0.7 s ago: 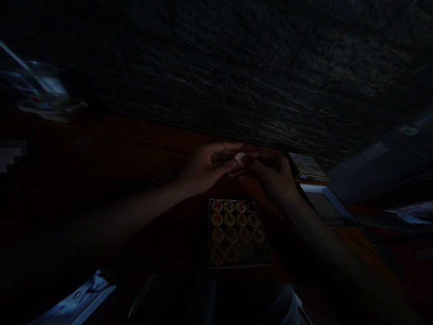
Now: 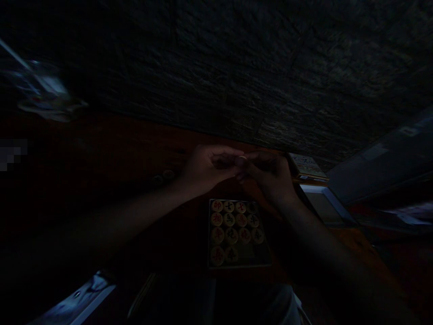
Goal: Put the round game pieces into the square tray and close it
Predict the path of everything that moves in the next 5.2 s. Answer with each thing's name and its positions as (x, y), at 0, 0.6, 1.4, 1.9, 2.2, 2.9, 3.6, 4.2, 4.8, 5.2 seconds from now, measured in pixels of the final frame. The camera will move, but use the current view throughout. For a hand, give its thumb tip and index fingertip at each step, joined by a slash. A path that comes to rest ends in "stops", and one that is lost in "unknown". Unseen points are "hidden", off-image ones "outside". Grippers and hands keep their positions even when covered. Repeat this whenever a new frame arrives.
left hand: (246, 168)/(246, 157) (243, 160)/(244, 152) (247, 173)/(246, 164) (243, 157)/(243, 154) (241, 155)/(240, 154) (241, 154)/(245, 157) (238, 154)/(235, 161) (226, 146)/(230, 156) stops
right hand: (237, 160)/(237, 163) (236, 167)/(236, 160) (234, 165)/(239, 169) (235, 164)/(236, 163) (237, 160)/(234, 163) (236, 167)/(236, 155) (237, 173)/(233, 160) (242, 171)/(242, 165) (249, 267)/(231, 247) (250, 271)/(227, 252)

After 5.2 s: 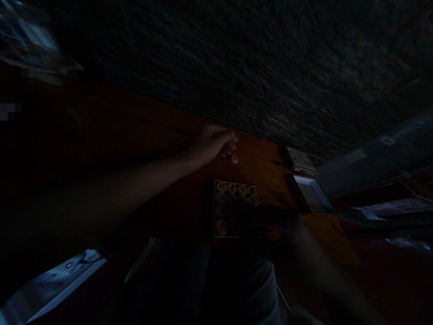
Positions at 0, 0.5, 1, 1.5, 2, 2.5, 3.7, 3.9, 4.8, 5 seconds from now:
round wooden Chinese chess piece: (235, 159) (235, 159) (236, 156) (238, 153) (239, 149) (242, 150) stops
left hand: (233, 132)/(237, 142) (226, 122)/(230, 131) (228, 132)/(228, 140) (253, 160)/(247, 156) (241, 151)/(241, 149) (243, 155)/(240, 151) (247, 153)/(243, 149) (246, 151)/(243, 149) (249, 150)/(246, 147) (247, 155)/(247, 149)
right hand: (247, 241)/(231, 224) (261, 180)/(254, 179) (237, 158)/(234, 159) (249, 144)/(246, 146) (240, 148)/(242, 155) stops

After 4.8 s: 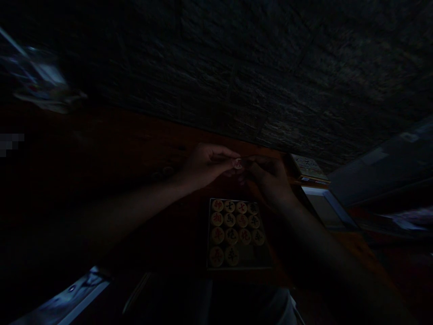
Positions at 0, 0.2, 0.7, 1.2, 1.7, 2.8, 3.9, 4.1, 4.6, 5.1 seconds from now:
left hand: (246, 164)/(243, 160) (244, 168)/(244, 162) (244, 173)/(243, 159) (246, 162)/(244, 155) (245, 168)/(247, 163) (242, 156)/(244, 150) (246, 158)/(244, 166) (247, 159)/(245, 168) stops
right hand: (238, 159)/(236, 167) (237, 161)/(237, 169) (237, 163)/(236, 166) (239, 162)/(236, 162) (237, 160)/(238, 169) (239, 162)/(236, 160) (240, 171)/(238, 160) stops

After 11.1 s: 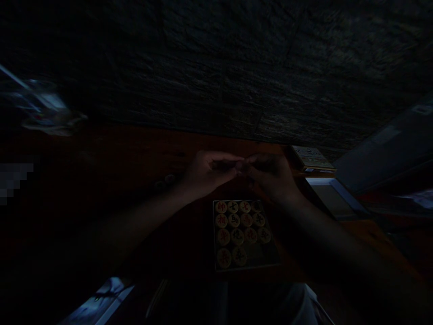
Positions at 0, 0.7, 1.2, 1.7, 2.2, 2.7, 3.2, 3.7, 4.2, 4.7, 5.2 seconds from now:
round wooden Chinese chess piece: (241, 163) (238, 161) (241, 164) (240, 165) (240, 163) (241, 161) (238, 159) (239, 166) (259, 207) hidden hidden
left hand: (244, 170)/(246, 163) (244, 163)/(244, 154) (244, 170)/(247, 160) (244, 167)/(246, 158) (245, 171)/(246, 158) (245, 164)/(241, 156) (243, 160)/(244, 157) (242, 160)/(239, 154) (231, 148)/(233, 155) (231, 154)/(233, 160) (227, 152)/(231, 157)
right hand: (236, 164)/(236, 170) (236, 167)/(235, 162) (235, 167)/(239, 168) (237, 161)/(238, 170) (235, 169)/(238, 165) (239, 169)/(238, 163) (242, 169)/(237, 158) (243, 176)/(238, 165) (259, 214)/(257, 208) (266, 260)/(251, 246) (270, 277)/(247, 260)

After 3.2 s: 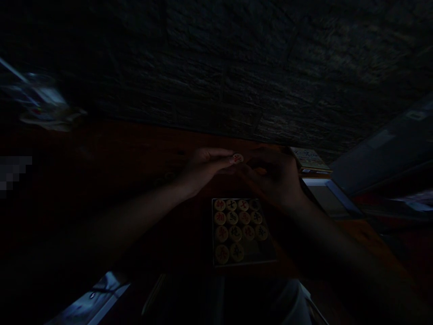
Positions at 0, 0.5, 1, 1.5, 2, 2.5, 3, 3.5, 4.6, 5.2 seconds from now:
round wooden Chinese chess piece: (237, 158) (239, 165) (257, 205) hidden hidden hidden (251, 250) stops
round wooden Chinese chess piece: hidden hidden hidden hidden hidden hidden (204, 159) (208, 153) (234, 159) (237, 159)
left hand: (242, 159)/(243, 156) (242, 159)/(238, 153) (231, 147)/(233, 154) (231, 153)/(233, 159) (227, 151)/(230, 156) (226, 149)/(229, 155) (199, 128)/(198, 131) (212, 160)/(212, 160) (235, 166)/(237, 157) (237, 166)/(237, 158)
right hand: (241, 168)/(237, 158) (242, 175)/(237, 164) (257, 212)/(255, 206) (263, 257)/(249, 243) (266, 272)/(244, 256) (270, 275)/(244, 260) (260, 185)/(251, 185) (238, 157)/(234, 158) (231, 157)/(230, 166) (232, 156)/(232, 166)

